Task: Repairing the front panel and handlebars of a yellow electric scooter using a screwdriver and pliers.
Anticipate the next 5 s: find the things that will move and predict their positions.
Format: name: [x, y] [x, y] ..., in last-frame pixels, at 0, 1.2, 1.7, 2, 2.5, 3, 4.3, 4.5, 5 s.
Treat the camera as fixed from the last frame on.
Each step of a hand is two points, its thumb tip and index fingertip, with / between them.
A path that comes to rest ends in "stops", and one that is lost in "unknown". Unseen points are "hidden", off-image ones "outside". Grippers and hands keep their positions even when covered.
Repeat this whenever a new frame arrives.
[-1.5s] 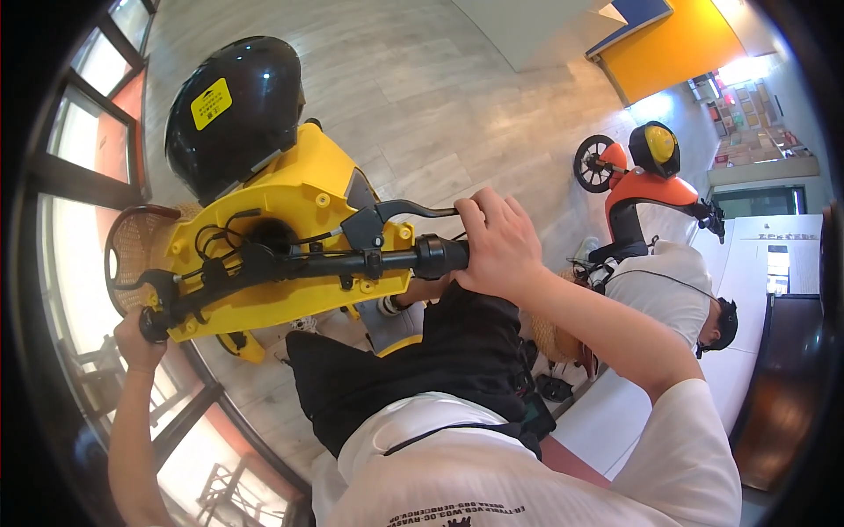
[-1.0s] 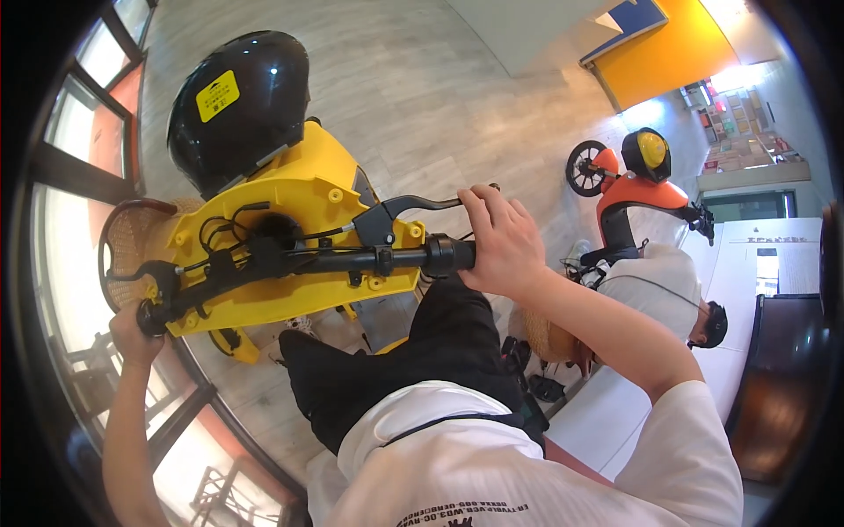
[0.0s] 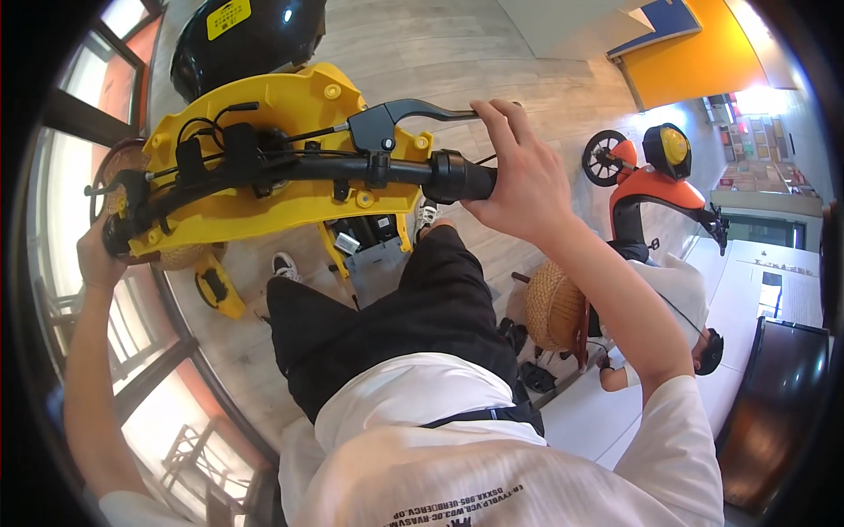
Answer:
small hex key: [487, 159] [458, 204] [416, 240] [478, 209] [475, 89] [471, 99] [474, 89] [472, 120] [360, 191]
left hand: [124, 233]/[113, 206] [114, 231]/[110, 214] [121, 230]/[117, 209] [122, 231]/[117, 214] [128, 238]/[119, 218] [133, 239]/[119, 222] [131, 237]/[124, 226] [135, 237]/[122, 223] [276, 229]/[281, 203]
right hand: [476, 190]/[482, 106] [470, 217]/[464, 213] [440, 260]/[425, 245] [481, 216]/[472, 199] [490, 100]/[485, 97] [494, 105]/[487, 101] [494, 109]/[496, 100] [492, 123]/[491, 118] [382, 188]/[393, 174]

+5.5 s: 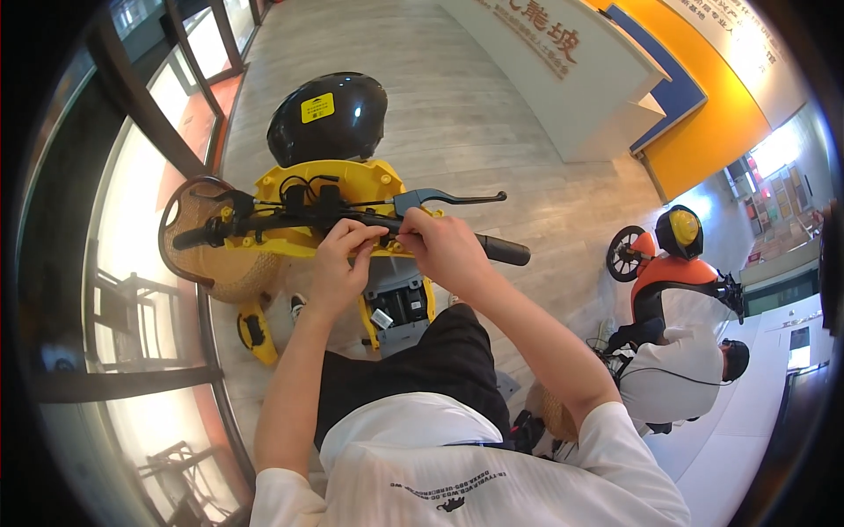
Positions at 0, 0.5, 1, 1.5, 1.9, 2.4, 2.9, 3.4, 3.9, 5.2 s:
yellow scooter's handlebar assembly: [323, 220] [323, 220] [323, 220] [323, 220] [323, 220] [319, 207] [329, 214] [344, 225] hidden hidden
small hex key: [390, 236] [410, 296] [426, 344] [439, 381] [366, 404] [318, 415] hidden hidden hidden hidden
left hand: [366, 246]/[383, 231] [368, 253]/[370, 246] [388, 374]/[386, 371] [436, 382]/[432, 378] [316, 352]/[316, 354] [321, 417]/[323, 421] [330, 417]/[331, 419] [208, 296]/[215, 297] [382, 198]/[384, 181] [520, 261]/[523, 264]
right hand: [402, 237]/[410, 234] [396, 261]/[399, 252] [417, 373]/[416, 366] [447, 382]/[443, 377] [543, 260]/[548, 235] [511, 239]/[500, 189] [514, 239]/[504, 196] [467, 257]/[465, 213] [411, 241]/[430, 216] [448, 437]/[442, 437]

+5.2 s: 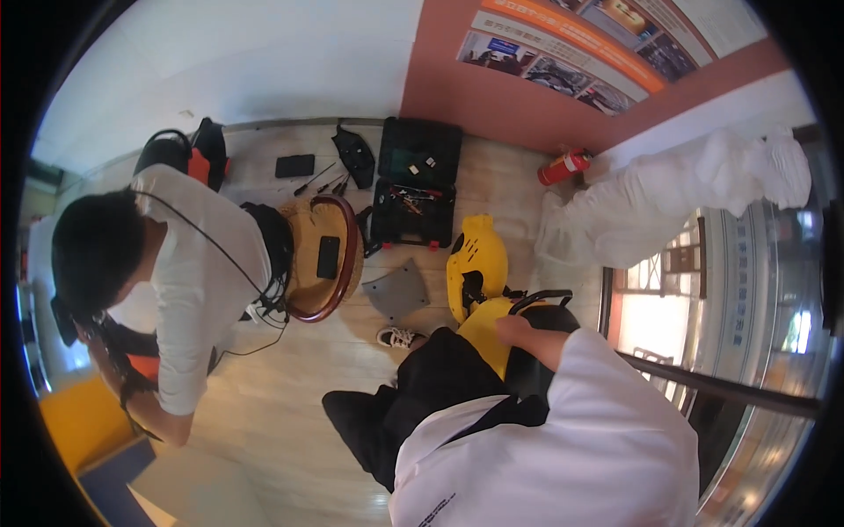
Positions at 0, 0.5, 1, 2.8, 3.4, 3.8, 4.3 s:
red-handled screwdriver: hidden hidden hidden [434, 210] [446, 264] [448, 376] [505, 493]
left hand: [400, 469]/[391, 463] [300, 401]/[300, 396] [349, 302]/[329, 283] [345, 270]/[330, 267] [353, 260]/[342, 246] [462, 283]/[475, 279] [549, 410]/[549, 404]
right hand: [501, 338]/[501, 335] [462, 407]/[465, 404] [472, 300]/[471, 294] [440, 213]/[442, 209] [440, 282]/[443, 275] [430, 398]/[433, 383] [501, 515]/[500, 507]

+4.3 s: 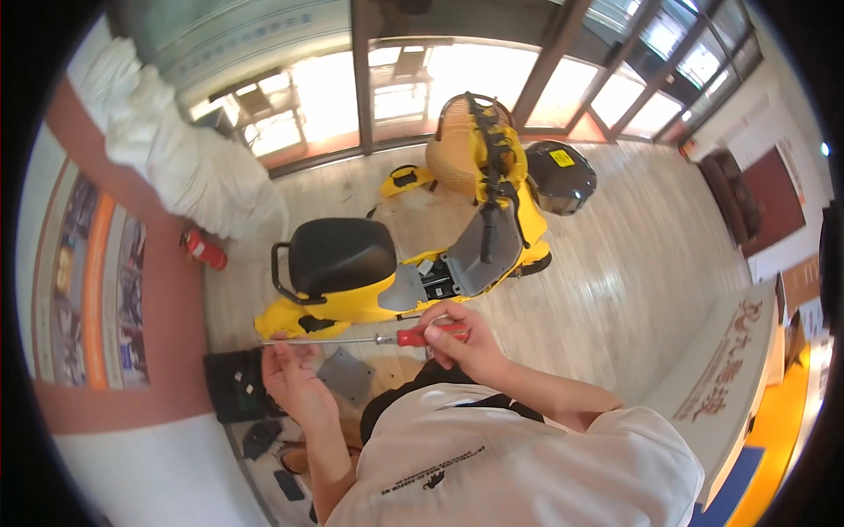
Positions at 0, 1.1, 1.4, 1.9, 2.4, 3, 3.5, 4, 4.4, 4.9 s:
yellow scooter's handlebar assembly: [496, 165] [503, 156] [498, 152] [494, 144] [496, 142] [499, 150] [503, 188] stops
red-handled screwdriver: [393, 340] [587, 237] [518, 237] [478, 261] [499, 267] [569, 239] [541, 162] [531, 132] stops
left hand: [275, 346]/[284, 332] [483, 249]/[478, 256] [471, 257]/[460, 262] [445, 110]/[470, 91] [457, 121]/[489, 114] [435, 136]/[461, 117] stops
right hand: [425, 334]/[422, 331] [568, 216]/[568, 228] [510, 232]/[517, 236] [466, 259]/[486, 257] [486, 265]/[507, 260] [547, 242]/[569, 237] [593, 150]/[573, 157] [556, 121]/[538, 137] [559, 132]/[541, 145] [558, 125]/[537, 141]

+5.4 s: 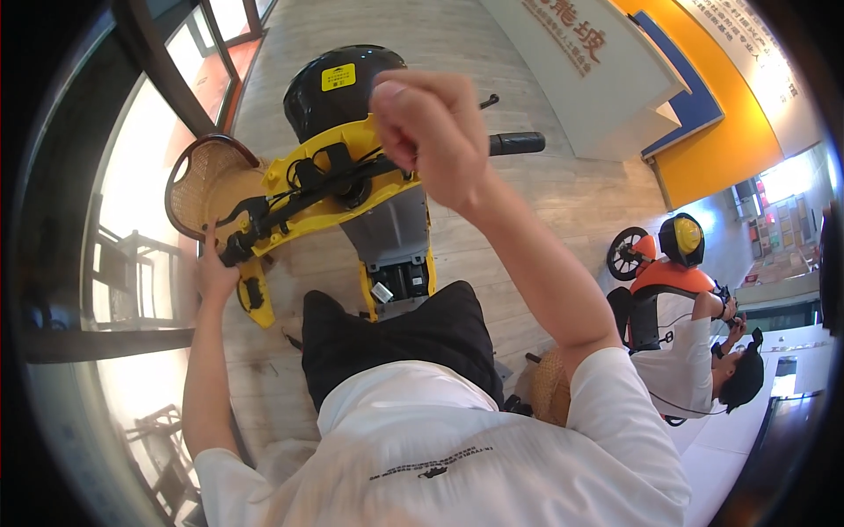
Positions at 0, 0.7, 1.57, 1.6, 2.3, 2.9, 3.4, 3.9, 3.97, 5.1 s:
yellow scooter's handlebar assembly: [340, 182] [361, 184] stops
red-handled screwdriver: hidden hidden [370, 109] [373, 109] [386, 115] [397, 120] [396, 114] hidden hidden [557, 197]
left hand: [231, 263]/[212, 216] [377, 194]/[378, 154] [400, 147]/[398, 137] [402, 148]/[399, 137] [424, 145]/[416, 123] [423, 145]/[411, 111] [427, 159]/[408, 128] [398, 163]/[388, 150] [391, 168]/[385, 157] [425, 234]/[420, 225]
right hand: [396, 81]/[410, 132] [393, 134]/[417, 148] [336, 132]/[391, 110] [348, 125]/[404, 103] [429, 145]/[417, 126] [432, 141]/[417, 126] [423, 144]/[405, 100] [448, 131]/[432, 105] [446, 135]/[427, 109] [616, 185]/[614, 160]

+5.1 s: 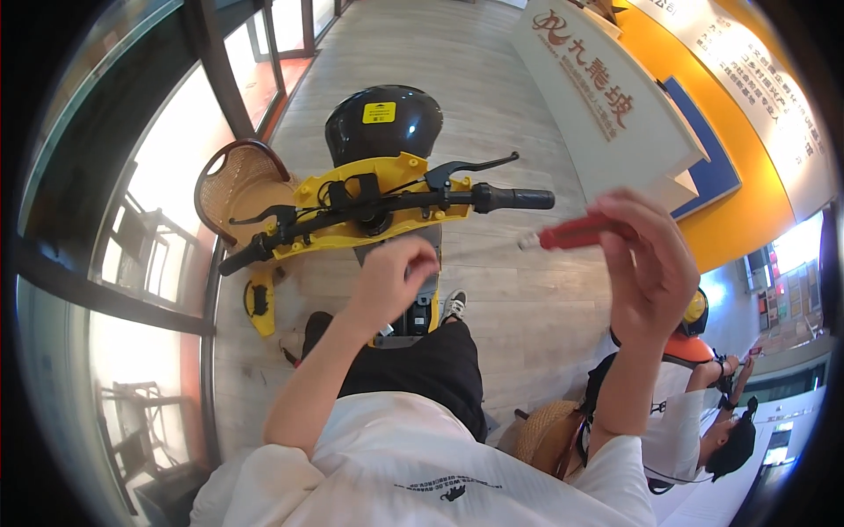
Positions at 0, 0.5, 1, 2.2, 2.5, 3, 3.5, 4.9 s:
red-handled screwdriver: [547, 238] [538, 286] [381, 249] [342, 249] [305, 241] [328, 252] [317, 249] [241, 256]
left hand: [431, 267]/[429, 258] [349, 331]/[362, 332] [335, 301]/[355, 307] [319, 250]/[329, 248] unknown
right hand: [603, 231]/[600, 207] [588, 287]/[588, 267] [425, 267]/[428, 237] [351, 270]/[341, 231] [325, 269]/[321, 236] [322, 272]/[319, 238] [304, 272]/[293, 233] [186, 253]/[219, 253]

